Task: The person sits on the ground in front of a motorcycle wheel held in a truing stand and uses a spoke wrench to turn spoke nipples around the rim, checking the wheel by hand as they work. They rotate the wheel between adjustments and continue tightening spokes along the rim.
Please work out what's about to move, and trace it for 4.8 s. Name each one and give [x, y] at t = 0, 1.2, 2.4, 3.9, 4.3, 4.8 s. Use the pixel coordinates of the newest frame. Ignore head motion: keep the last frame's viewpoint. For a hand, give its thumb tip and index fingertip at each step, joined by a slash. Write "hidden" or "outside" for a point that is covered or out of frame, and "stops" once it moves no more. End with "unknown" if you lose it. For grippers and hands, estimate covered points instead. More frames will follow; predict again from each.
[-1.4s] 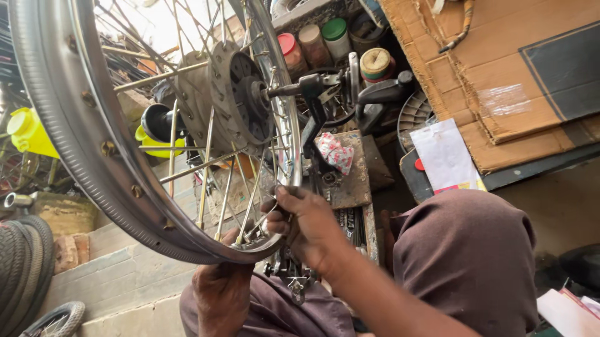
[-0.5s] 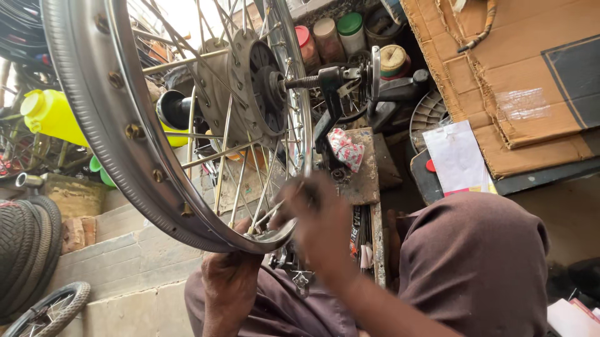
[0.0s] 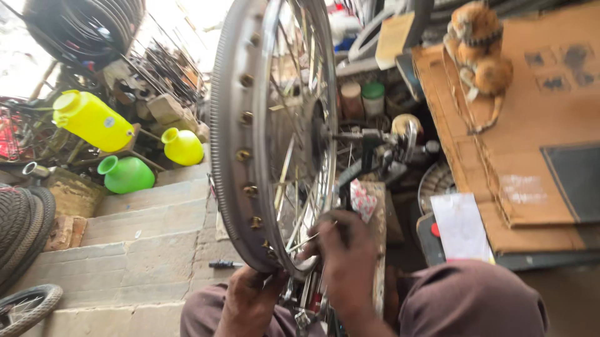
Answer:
spoked motorcycle wheel: [277, 131] [278, 135] [254, 141] [248, 141] stops
small metal spoke wrench: [306, 242] [332, 227] [334, 226] [338, 224] stops
left hand: [284, 275]/[289, 263] [285, 258]/[291, 236] [293, 260]/[293, 242] [290, 261]/[294, 243] [291, 260]/[294, 243] [283, 254]/[288, 239]
right hand: [321, 225]/[318, 223] [358, 206]/[352, 205] [360, 206]/[356, 203] [365, 203]/[361, 200] stops

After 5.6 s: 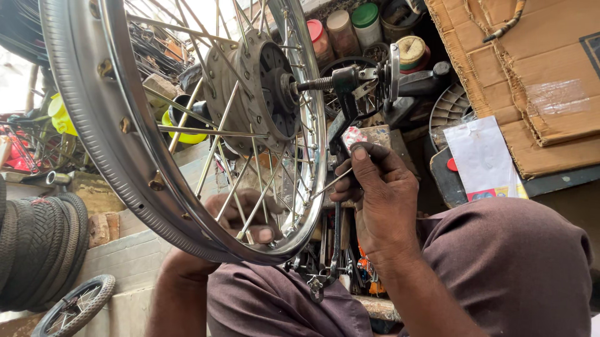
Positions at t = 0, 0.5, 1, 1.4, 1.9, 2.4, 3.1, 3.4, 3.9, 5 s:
spoked motorcycle wheel: [202, 108] [214, 107] [257, 80] [264, 72] [262, 83] [243, 108] [247, 104] [238, 104] [147, 82] [198, 143]
small metal spoke wrench: [333, 183] [331, 184] [347, 169] [349, 166] [349, 170] [342, 176] [334, 182] [331, 183] [359, 153] [368, 147]
left hand: [267, 230]/[276, 208] [272, 227]/[273, 198] [295, 212]/[292, 194] [293, 214]/[292, 176] [294, 216]/[297, 186] [281, 205]/[286, 205] [282, 234]/[290, 214] [274, 250]/[230, 237] [212, 182]/[189, 170] [234, 176]/[207, 165]
right hand: [359, 153]/[355, 150] [357, 155]/[353, 152] [371, 141]/[367, 137] [373, 140]/[369, 138] [372, 141]/[369, 139] [367, 148]/[364, 144] [355, 151]/[353, 146] [350, 151]/[348, 145] [373, 129]/[370, 135] [386, 126]/[377, 130]

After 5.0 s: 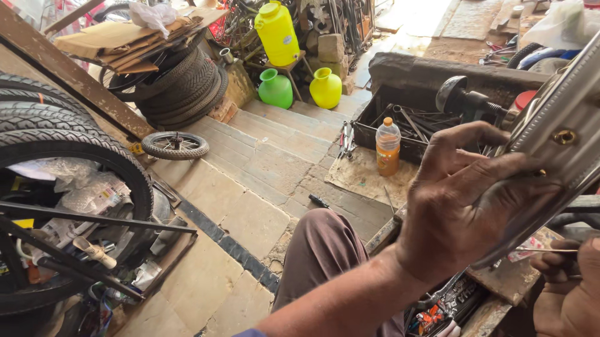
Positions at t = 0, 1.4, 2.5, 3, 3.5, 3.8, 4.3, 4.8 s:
spoked motorcycle wheel: [548, 150] [538, 201] outside [572, 95] [599, 86] outside outside outside
small metal spoke wrench: [548, 250] outside [556, 267] [569, 285] [582, 253] [571, 272] [553, 269] [548, 267]
left hand: [544, 193]/[536, 170] [532, 185]/[523, 172] [543, 187]/[546, 158] [519, 200]/[522, 166] [536, 193]/[531, 162] [536, 193]/[533, 161] [537, 192]/[534, 164] [533, 190]/[537, 167]
right hand: [596, 250]/[575, 244] outside [593, 259]/[594, 259] outside outside outside [596, 264]/[596, 258] [589, 261]/[588, 256]

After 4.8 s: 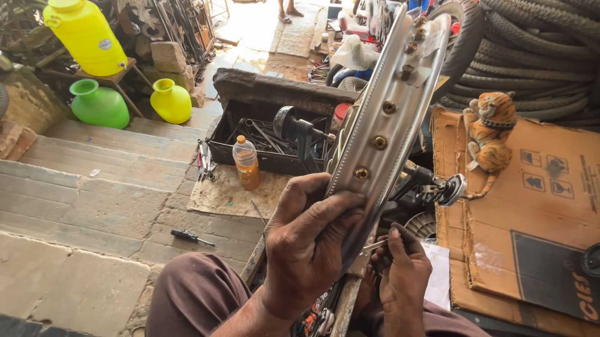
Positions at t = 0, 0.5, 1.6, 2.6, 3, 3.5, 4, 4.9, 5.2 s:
spoked motorcycle wheel: [386, 131] [366, 143] [331, 146] [358, 135] [356, 137] [353, 142] [353, 142] [350, 140] [358, 141]
small metal spoke wrench: [376, 244] [366, 246] hidden [355, 249] [341, 250] [349, 254] [338, 253] [342, 248] [345, 249]
left hand: [357, 212]/[356, 194] [316, 265]/[308, 252] [304, 265]/[309, 261] [314, 267]/[319, 259] stops
right hand: [395, 232]/[394, 228] [392, 234]/[389, 228] [327, 261]/[330, 254] [365, 240]/[355, 237] [350, 239]/[343, 239] [359, 250]/[355, 240] [359, 238]/[347, 238] [352, 244]/[346, 239] [355, 247]/[350, 243]

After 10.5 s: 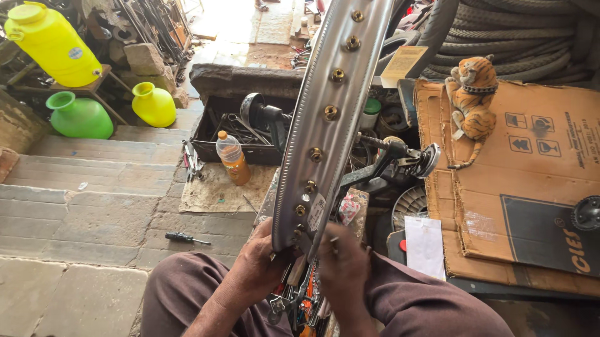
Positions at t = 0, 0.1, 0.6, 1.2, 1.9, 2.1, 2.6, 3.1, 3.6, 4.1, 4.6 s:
spoked motorcycle wheel: [328, 122] [329, 121] [334, 121] [333, 122] [330, 119] [329, 120] [323, 125] [307, 142] [284, 139] [283, 133] [317, 122]
small metal spoke wrench: [334, 242] [336, 232] [332, 232] [334, 229] [337, 225] [341, 228] [323, 235] [315, 235] [312, 236] [305, 240] [327, 232]
left hand: [296, 251]/[303, 239] [296, 251]/[302, 240] [299, 251]/[303, 239] [298, 252]/[302, 241] [300, 251]/[303, 240] [301, 252]/[304, 241] [298, 252]/[304, 242] [291, 253]/[297, 248] [282, 257]/[292, 242] [278, 257]/[285, 244] [290, 252]/[293, 239]
right hand: [326, 230]/[323, 227] [340, 226]/[334, 221] [345, 218]/[339, 218] [324, 238]/[324, 231] [333, 221]/[326, 222] [349, 220]/[342, 221] [338, 218]/[331, 218] [335, 219]/[327, 219] [339, 224]/[332, 224] [316, 238]/[317, 233] [331, 227]/[324, 227]

